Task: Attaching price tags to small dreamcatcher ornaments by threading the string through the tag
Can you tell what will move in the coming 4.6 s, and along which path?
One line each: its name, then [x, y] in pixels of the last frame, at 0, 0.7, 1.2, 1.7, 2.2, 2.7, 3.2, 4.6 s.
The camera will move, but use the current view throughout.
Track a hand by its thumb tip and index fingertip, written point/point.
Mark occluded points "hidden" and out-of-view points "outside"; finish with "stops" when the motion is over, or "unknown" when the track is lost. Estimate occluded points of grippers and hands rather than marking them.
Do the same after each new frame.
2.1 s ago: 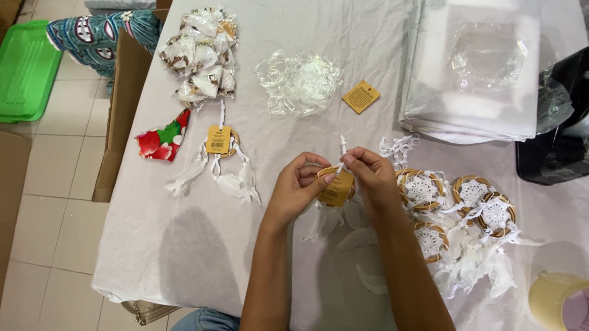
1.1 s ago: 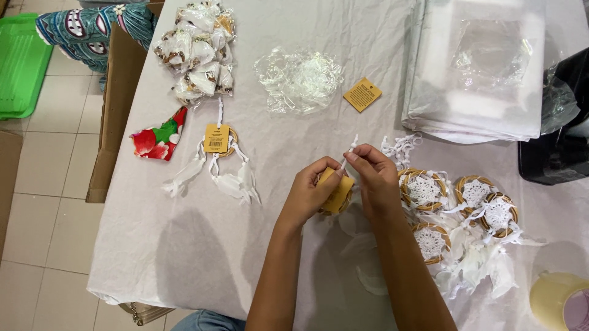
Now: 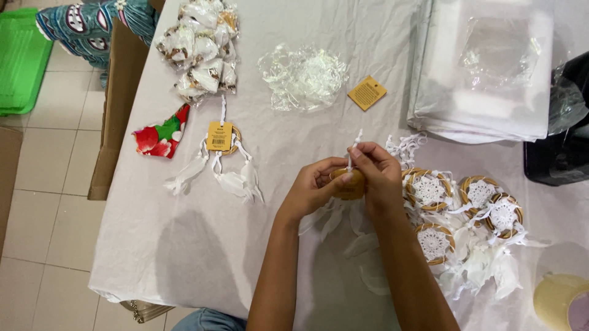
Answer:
small dreamcatcher with white feathers: [345, 186] [344, 194] [343, 192] [343, 199] [343, 189] [346, 193] [347, 181] [337, 159]
yellow price tag: [348, 185] [343, 194] [343, 191] [344, 197] [343, 186] [348, 193] [353, 181] [342, 162]
left hand: [351, 174]/[356, 163] [351, 175]/[358, 172] [350, 179]/[353, 169] [349, 187]/[353, 181] [347, 186]/[347, 168] [351, 195]/[354, 178] [352, 188]/[354, 169] [354, 191]/[352, 156]
right hand: [355, 151]/[356, 152] [353, 151]/[356, 157] [357, 150]/[358, 154] [366, 150]/[363, 151] [364, 144]/[361, 143] [368, 145]/[365, 144] [375, 140]/[370, 137] [352, 154]/[356, 157]

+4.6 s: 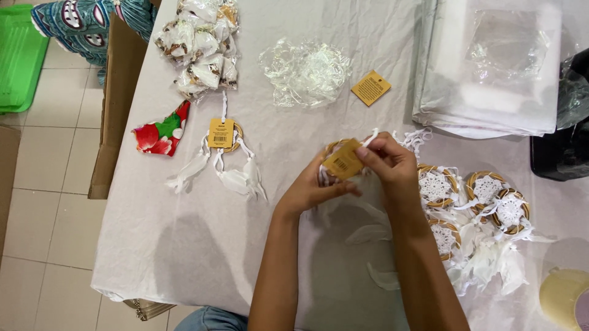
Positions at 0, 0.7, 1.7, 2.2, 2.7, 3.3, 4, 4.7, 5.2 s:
small dreamcatcher with white feathers: [341, 157] [344, 151] [346, 148] [338, 144] [340, 145] [335, 147] [349, 147] [335, 178] [330, 170]
yellow price tag: [345, 160] [348, 155] [351, 151] [343, 148] [342, 148] [338, 152] [355, 152] [339, 178] [332, 170]
left hand: [358, 189]/[355, 153] [332, 164]/[331, 141] [326, 151]/[331, 144] [317, 146]/[322, 143] [320, 151]/[322, 136] [329, 161]/[323, 130] [337, 172]/[339, 157] [313, 178]/[344, 152] [344, 180]/[340, 167]
right hand: [355, 151]/[359, 154] [360, 145]/[366, 152] [365, 140]/[369, 149] [368, 139]/[366, 127] [354, 147]/[361, 137] [352, 149]/[358, 141] [371, 144]/[373, 140] [342, 167]/[347, 158] [346, 163]/[349, 156]

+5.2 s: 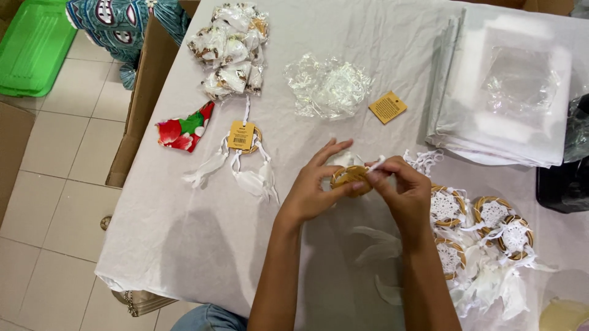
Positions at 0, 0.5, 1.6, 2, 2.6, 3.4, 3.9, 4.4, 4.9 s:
small dreamcatcher with white feathers: [350, 179] [237, 147] [167, 124] [210, 141] [215, 130] [220, 134] stops
yellow price tag: [352, 179] [234, 142] [166, 117] [210, 135] [215, 123] [218, 129] stops
small dreamcatcher with white feathers: [445, 206] [445, 206] [445, 206] [445, 206] [445, 206] [445, 206] [444, 207] [466, 224] [356, 178]
left hand: [363, 190]/[359, 177] [219, 138]/[238, 130] [147, 113]/[158, 112] [206, 128]/[210, 133] [215, 119]/[201, 117] [430, 208]/[418, 198] [444, 222]/[427, 198] [462, 225]/[461, 211] [364, 168]/[352, 152]
right hand: [365, 174]/[369, 168] [387, 165]/[371, 156] [375, 166]/[366, 160] [367, 170]/[359, 162] [363, 170]/[355, 164] [376, 181]/[365, 161] [336, 190]/[335, 188] [320, 200]/[323, 198] [367, 167]/[355, 172]

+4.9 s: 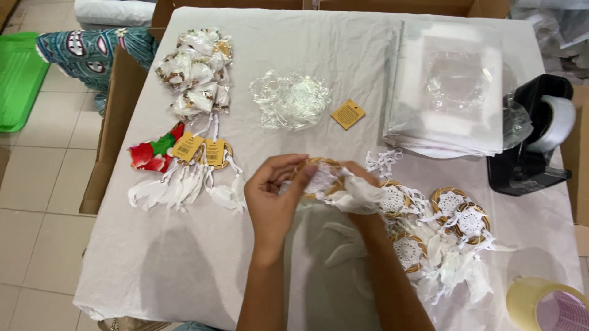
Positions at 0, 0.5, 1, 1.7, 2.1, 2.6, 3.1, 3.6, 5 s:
small dreamcatcher with white feathers: [319, 178] [316, 178] [340, 163] [340, 160] [336, 163] [320, 176] [323, 176] [319, 176] [318, 177]
left hand: [315, 167]/[304, 154] [315, 168]/[308, 156] [303, 174]/[302, 164] [271, 161]/[284, 176] [326, 203]/[323, 197] [289, 178]/[286, 179] [321, 190]/[319, 183] [308, 187]/[308, 190] [313, 179]/[305, 163]
right hand: [332, 168]/[321, 174] [330, 180]/[331, 172] [361, 159]/[357, 163] [361, 158]/[359, 163] [357, 158]/[355, 163] [336, 169]/[338, 171] [339, 167]/[338, 167] [336, 169]/[336, 170] [323, 178]/[329, 163]

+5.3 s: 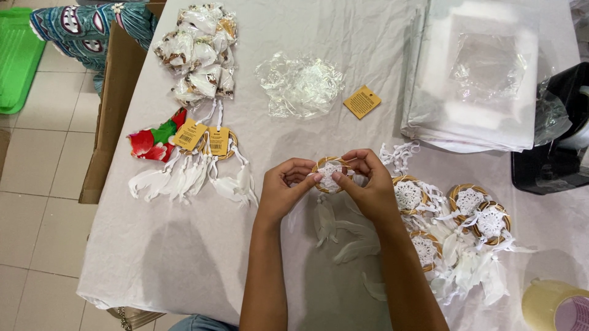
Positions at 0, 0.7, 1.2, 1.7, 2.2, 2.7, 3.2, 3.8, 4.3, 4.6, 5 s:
small dreamcatcher with white feathers: [331, 175] [333, 176] [332, 175] [336, 180] [326, 173] [330, 175] [330, 191] stops
left hand: [323, 177]/[317, 162] [324, 181]/[317, 166] [324, 181]/[317, 166] [327, 187]/[321, 171] [318, 179]/[310, 165] [323, 182]/[316, 168] [327, 147]/[330, 143] [367, 116]/[357, 92] [368, 111]/[367, 81] [367, 120]/[366, 88] [367, 112]/[363, 88]
right hand: [333, 177]/[344, 160] [330, 183]/[342, 160] [328, 182]/[342, 161] [330, 180]/[342, 157] [336, 174]/[342, 151] [337, 176]/[344, 160] [325, 186]/[325, 175] [325, 185]/[332, 183] [324, 187]/[330, 179] [325, 187]/[330, 179] [324, 187]/[327, 173]

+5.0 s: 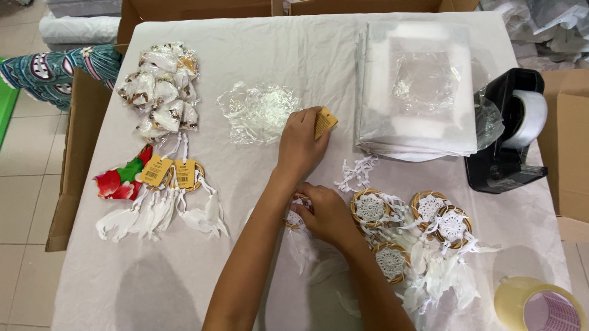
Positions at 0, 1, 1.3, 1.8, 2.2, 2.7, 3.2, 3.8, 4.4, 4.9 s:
small dreamcatcher with white feathers: [296, 211] [296, 210] [296, 209] [295, 201] [296, 195] [301, 186] [297, 190] [303, 187] [300, 187] [304, 183]
yellow price tag: [325, 120] [320, 133] [299, 153] [265, 159] [244, 171] [259, 170] [278, 179] [272, 166] [283, 172] [269, 176]
left hand: [327, 132]/[321, 110] [313, 127]/[315, 124] [289, 144]/[291, 142] [253, 155]/[255, 148] [225, 151]/[262, 142] [258, 154]/[269, 151] [272, 162]/[286, 162] [261, 161]/[270, 150] [284, 166]/[281, 150] [259, 162]/[259, 156]
right hand: [294, 208]/[296, 194] [292, 208]/[294, 196] [292, 207]/[293, 195] [294, 196]/[294, 188] [296, 188]/[293, 180] [304, 178]/[304, 162] [302, 177]/[305, 168] [312, 175]/[314, 167] [308, 180]/[312, 168] [312, 176]/[317, 167]

